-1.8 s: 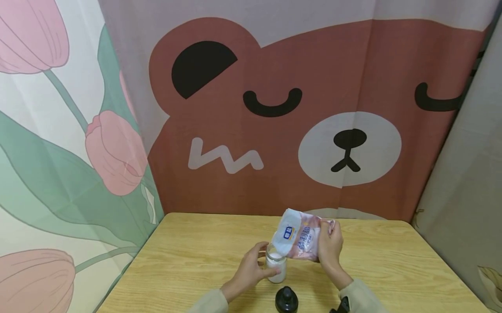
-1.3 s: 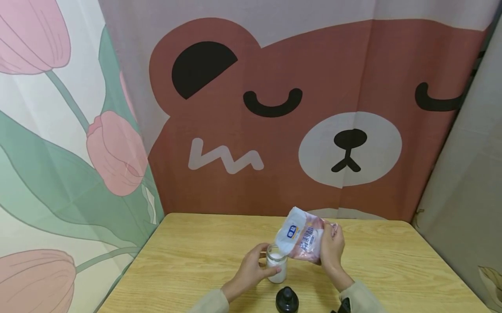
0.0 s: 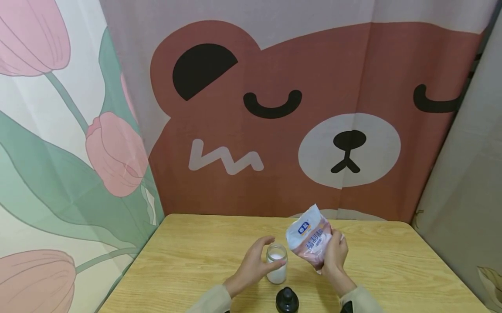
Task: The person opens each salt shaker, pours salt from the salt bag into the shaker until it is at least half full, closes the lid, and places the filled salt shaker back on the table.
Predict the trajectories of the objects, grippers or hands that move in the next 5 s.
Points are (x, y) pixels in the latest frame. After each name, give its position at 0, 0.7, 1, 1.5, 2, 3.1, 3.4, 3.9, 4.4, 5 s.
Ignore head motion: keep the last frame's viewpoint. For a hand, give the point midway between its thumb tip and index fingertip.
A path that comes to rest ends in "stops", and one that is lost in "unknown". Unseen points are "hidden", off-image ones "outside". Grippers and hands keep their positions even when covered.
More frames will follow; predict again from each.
pink and white salt bag: (311, 237) (311, 238) (311, 240) (312, 242) (313, 245) (316, 247) (317, 251) (320, 255) (324, 256) (328, 261)
left hand: (282, 249) (297, 244) (298, 247) (299, 247) (299, 245) (300, 240) (303, 241) (307, 243) (312, 245) (316, 255)
right hand: (334, 231) (333, 231) (333, 233) (331, 236) (331, 242) (325, 249) (323, 254) (322, 258) (325, 258) (331, 263)

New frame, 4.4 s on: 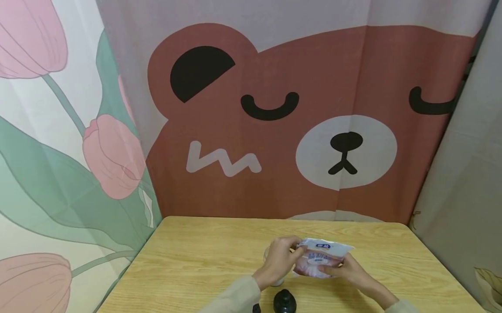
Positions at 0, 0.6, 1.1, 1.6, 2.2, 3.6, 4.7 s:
left hand: (309, 247) (313, 257) unknown
right hand: (323, 260) (328, 265) (330, 265) (331, 265) (333, 262) (340, 246) (342, 238)

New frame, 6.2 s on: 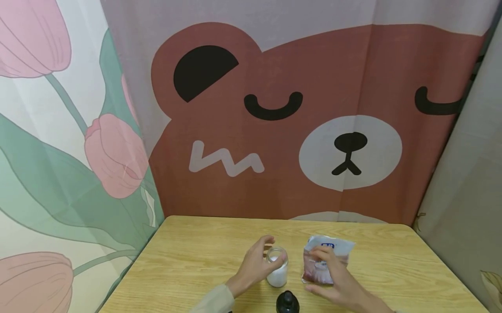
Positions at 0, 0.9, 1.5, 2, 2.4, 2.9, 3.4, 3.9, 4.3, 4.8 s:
black salt shaker lid: (288, 303) (288, 303) (287, 302) (288, 301) (289, 298) (291, 285) (293, 278) (289, 268) (289, 258) (284, 250)
left hand: (282, 247) (283, 257) (283, 261) stops
right hand: (311, 271) (294, 298) (289, 304) (289, 305) (292, 300) (296, 286) (297, 279) (295, 269) (294, 259) (288, 250)

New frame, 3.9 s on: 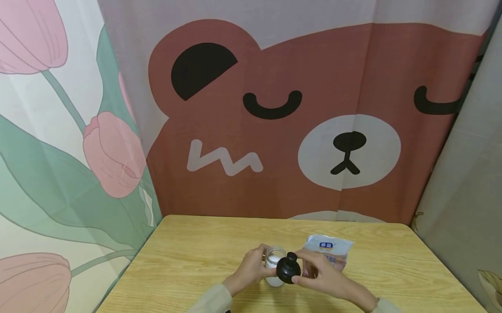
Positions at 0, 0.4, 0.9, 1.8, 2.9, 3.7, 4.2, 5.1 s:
black salt shaker lid: (288, 269) (288, 258) (283, 250) (276, 253) stops
right hand: (294, 269) (293, 259) (287, 250) (280, 251) (278, 256) (280, 250) stops

